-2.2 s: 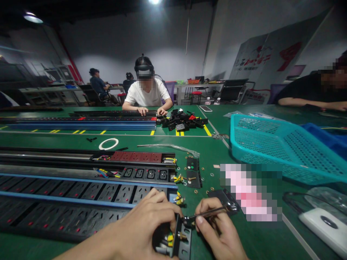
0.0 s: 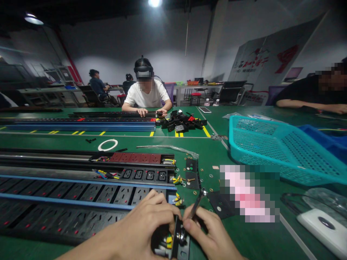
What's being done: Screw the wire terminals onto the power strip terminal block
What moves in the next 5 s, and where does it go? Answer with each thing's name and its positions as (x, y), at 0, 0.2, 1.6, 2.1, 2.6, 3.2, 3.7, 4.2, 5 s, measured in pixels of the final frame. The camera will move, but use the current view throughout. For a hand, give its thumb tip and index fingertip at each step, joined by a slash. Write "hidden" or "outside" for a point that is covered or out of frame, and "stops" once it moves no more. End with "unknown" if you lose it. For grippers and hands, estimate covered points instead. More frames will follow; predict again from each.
small metal wrench: (194, 209) (201, 221) hidden (197, 240) (202, 242) (198, 214) (186, 252) (192, 250) (195, 215)
right hand: (183, 221)/(183, 227) (189, 233)/(186, 231) (186, 258)/(182, 256) (183, 246)/(183, 236) (187, 248)/(185, 239) (181, 229)/(185, 229) (184, 259)/(181, 252) outside/(181, 241) (186, 227)/(181, 217)

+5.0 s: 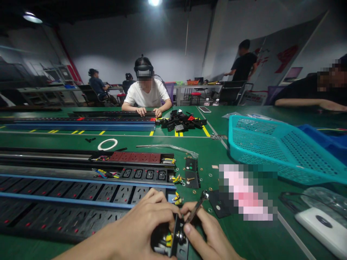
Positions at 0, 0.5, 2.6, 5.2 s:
small metal wrench: (194, 213) (205, 228) hidden (181, 242)
right hand: (185, 225)/(180, 215) (198, 234)/(194, 233) unknown

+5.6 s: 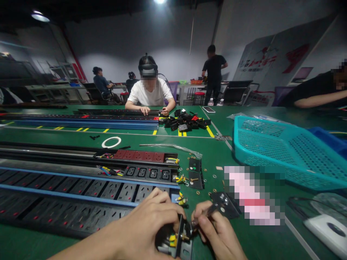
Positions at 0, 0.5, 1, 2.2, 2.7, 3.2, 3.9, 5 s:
small metal wrench: (208, 212) (184, 251) (206, 235) (194, 253) (206, 211) (183, 244) (213, 218) (210, 213)
right hand: (197, 216)/(193, 225) (194, 253)/(180, 254) (192, 243)/(189, 241) (193, 242)/(189, 252) (195, 215)/(192, 226) (191, 254)/(186, 258) (201, 221)/(196, 228) (199, 215)/(194, 225)

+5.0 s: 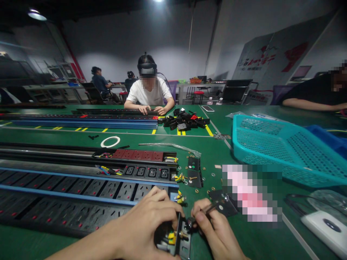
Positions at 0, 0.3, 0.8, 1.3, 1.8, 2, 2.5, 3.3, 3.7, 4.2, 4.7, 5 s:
small metal wrench: (208, 211) (184, 240) (185, 246) (210, 218) (183, 247) (181, 247) (189, 248) (181, 244) (200, 247) (211, 229) (182, 246) (182, 248)
right hand: (197, 213)/(192, 223) (190, 253)/(185, 247) (185, 252)/(184, 249) (197, 221)/(193, 227) (184, 252)/outside (186, 251)/outside (186, 254)/(185, 246) (185, 253)/(182, 252) (184, 246)/(187, 239) (195, 234)/(191, 233) (185, 251)/outside outside/(180, 257)

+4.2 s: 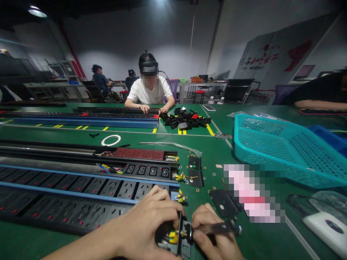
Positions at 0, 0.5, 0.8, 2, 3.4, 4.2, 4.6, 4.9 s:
small metal wrench: (213, 228) (183, 246) (183, 247) (221, 190) (202, 208) (197, 222) stops
small brass nut: (202, 213) (202, 213) (202, 213) (202, 213) (191, 227) (188, 235) (188, 234) (189, 232)
left hand: outside/(176, 235) outside/(177, 235) outside/(178, 234) outside/(170, 234) (182, 259)/(185, 238) outside/(188, 237) outside/(192, 238) outside/(188, 240)
right hand: (197, 233)/(192, 232) (186, 250)/outside (182, 259)/(181, 256) (214, 185)/(207, 200) (191, 231)/(192, 227) (190, 243)/(191, 238) (192, 241)/(192, 237) (187, 238)/(189, 235)

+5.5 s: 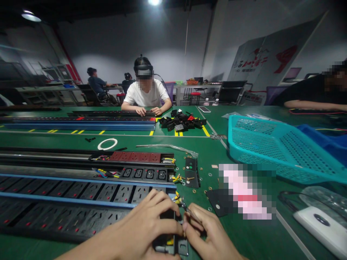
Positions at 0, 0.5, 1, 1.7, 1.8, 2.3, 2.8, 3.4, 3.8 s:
small metal wrench: (187, 210) (191, 220) (192, 226) (189, 209) (189, 209) (188, 213) (188, 207) (193, 222) (193, 222)
left hand: outside/(184, 240) outside/(184, 240) outside/(184, 241) outside/(187, 228) outside/(189, 227) outside/(187, 229) outside/(188, 239) outside/(184, 232) outside/(182, 238)
right hand: (182, 223)/(193, 233) (185, 240)/(190, 239) (189, 241)/(189, 239) (184, 223)/(191, 229) (186, 226)/(191, 229) (185, 224)/(192, 234) (194, 224)/(187, 222) (189, 234)/(190, 234) (188, 235)/(191, 236)

